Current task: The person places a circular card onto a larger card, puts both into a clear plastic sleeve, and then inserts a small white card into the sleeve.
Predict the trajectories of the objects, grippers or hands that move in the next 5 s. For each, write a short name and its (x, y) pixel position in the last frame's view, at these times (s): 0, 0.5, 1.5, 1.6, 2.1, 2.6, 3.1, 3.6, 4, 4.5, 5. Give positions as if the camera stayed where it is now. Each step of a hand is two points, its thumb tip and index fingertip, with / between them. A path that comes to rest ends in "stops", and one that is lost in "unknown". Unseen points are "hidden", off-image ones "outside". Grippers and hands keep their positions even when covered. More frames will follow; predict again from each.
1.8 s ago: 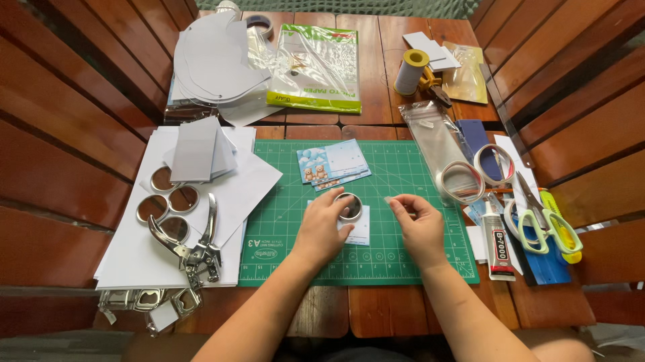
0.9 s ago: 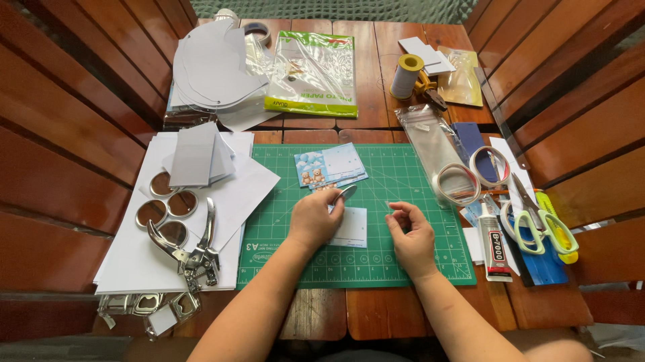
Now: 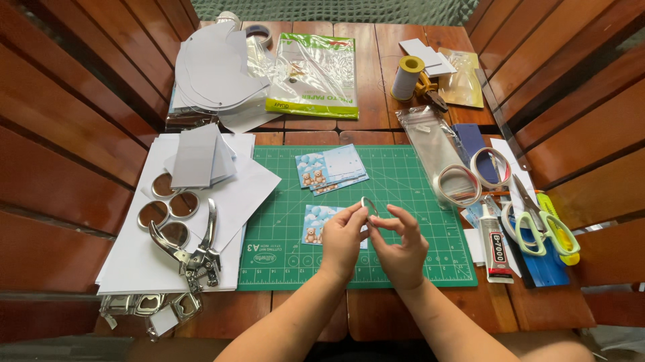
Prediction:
round metal-rimmed photo badge: (369, 209) (357, 216) stops
right hand: (368, 227)/(391, 203) (381, 207)/(382, 202) (366, 206)/(366, 206) (366, 205)/(366, 205) (367, 205)/(367, 203) (366, 208)/(366, 204) (367, 204)/(366, 204) (364, 203)/(360, 202) (367, 203)/(369, 200) (365, 204)/(357, 202) (364, 204)/(360, 206)

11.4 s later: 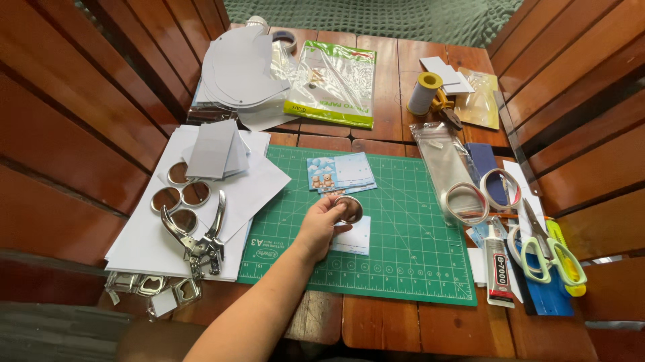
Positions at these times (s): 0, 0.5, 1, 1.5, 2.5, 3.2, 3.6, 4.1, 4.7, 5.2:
round metal-rimmed photo badge: (348, 210) (346, 223) (367, 221) (363, 228) (362, 227) (390, 220) (373, 228) (359, 224) stops
left hand: (345, 205)/(347, 200) (349, 222)/(355, 206) (364, 226)/(359, 204) (356, 214)/(358, 217) (357, 218)/(377, 219) (354, 237)/(348, 208) (342, 248)/(341, 216) (343, 247)/(343, 215) (342, 240)/(343, 216) (341, 238)/(342, 216)
right hand: (621, 285)/(612, 276) (353, 257)/(362, 227) (373, 242)/(376, 217) (371, 245)/(373, 223) (357, 245)/(367, 220) (376, 239)/(393, 210) (367, 242)/(371, 218) (357, 240)/(358, 216) stops

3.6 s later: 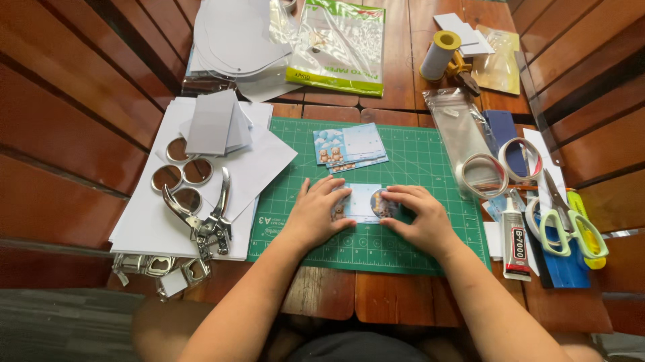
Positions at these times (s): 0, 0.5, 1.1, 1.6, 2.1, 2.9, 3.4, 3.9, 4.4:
round metal-rimmed photo badge: (386, 204) (371, 200) stops
right hand: (380, 219)/(384, 194) (368, 216)/(369, 192) stops

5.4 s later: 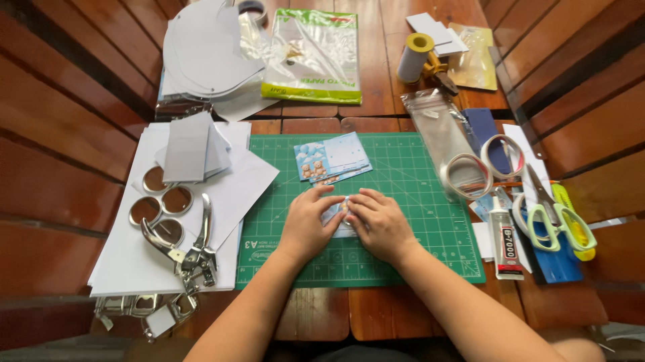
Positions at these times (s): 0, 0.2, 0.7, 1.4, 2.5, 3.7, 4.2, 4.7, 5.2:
thin roll of double-sided tape: (468, 176) (468, 176) (462, 168) (521, 179) (516, 178) stops
stack of clear plastic sleeves: (442, 139) (442, 139) (442, 139) (442, 139) (441, 136) (438, 136) (442, 133) (456, 129) (458, 134)
single clear plastic sleeve: hidden hidden hidden hidden hidden hidden hidden (487, 163) (515, 178)
left hand: (344, 215)/(345, 201) (402, 186)/(405, 176) (453, 154)/(454, 148) (480, 179)/(479, 174) (483, 176)/(479, 168) (469, 188)/(468, 185) (466, 178)/(469, 179) (493, 168)/(490, 166) (510, 123)/(495, 111)
right hand: (348, 217)/(346, 205) (358, 208)/(361, 199) (374, 200)/(376, 189) (348, 217)/(348, 202) (344, 221)/(349, 203) (344, 221)/(348, 203) (345, 223)/(348, 204) (345, 223)/(348, 203) (352, 224)/(354, 207)

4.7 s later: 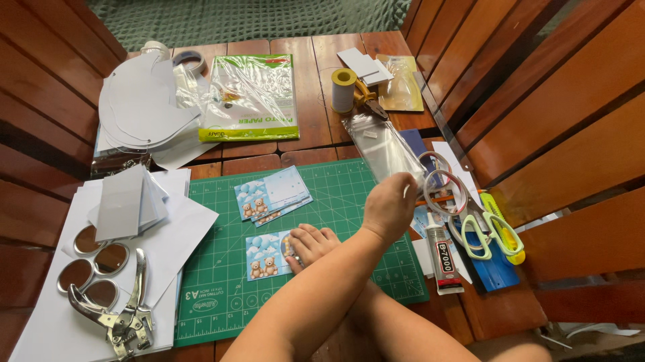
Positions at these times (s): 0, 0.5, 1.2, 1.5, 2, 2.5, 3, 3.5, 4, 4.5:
single clear plastic sleeve: (411, 183) (414, 201) (329, 257) (345, 248) (324, 237) (306, 248) (290, 242) (273, 248) (269, 251) (267, 256)
left hand: (417, 187)/(414, 186) (398, 152)/(387, 141) (320, 241)/(307, 214) (346, 251)/(340, 242) (317, 224)/(321, 229) (304, 221)/(308, 218) (283, 211)/(290, 227) (274, 226)/(273, 224) (275, 229)/(272, 224) (267, 225)/(267, 217)

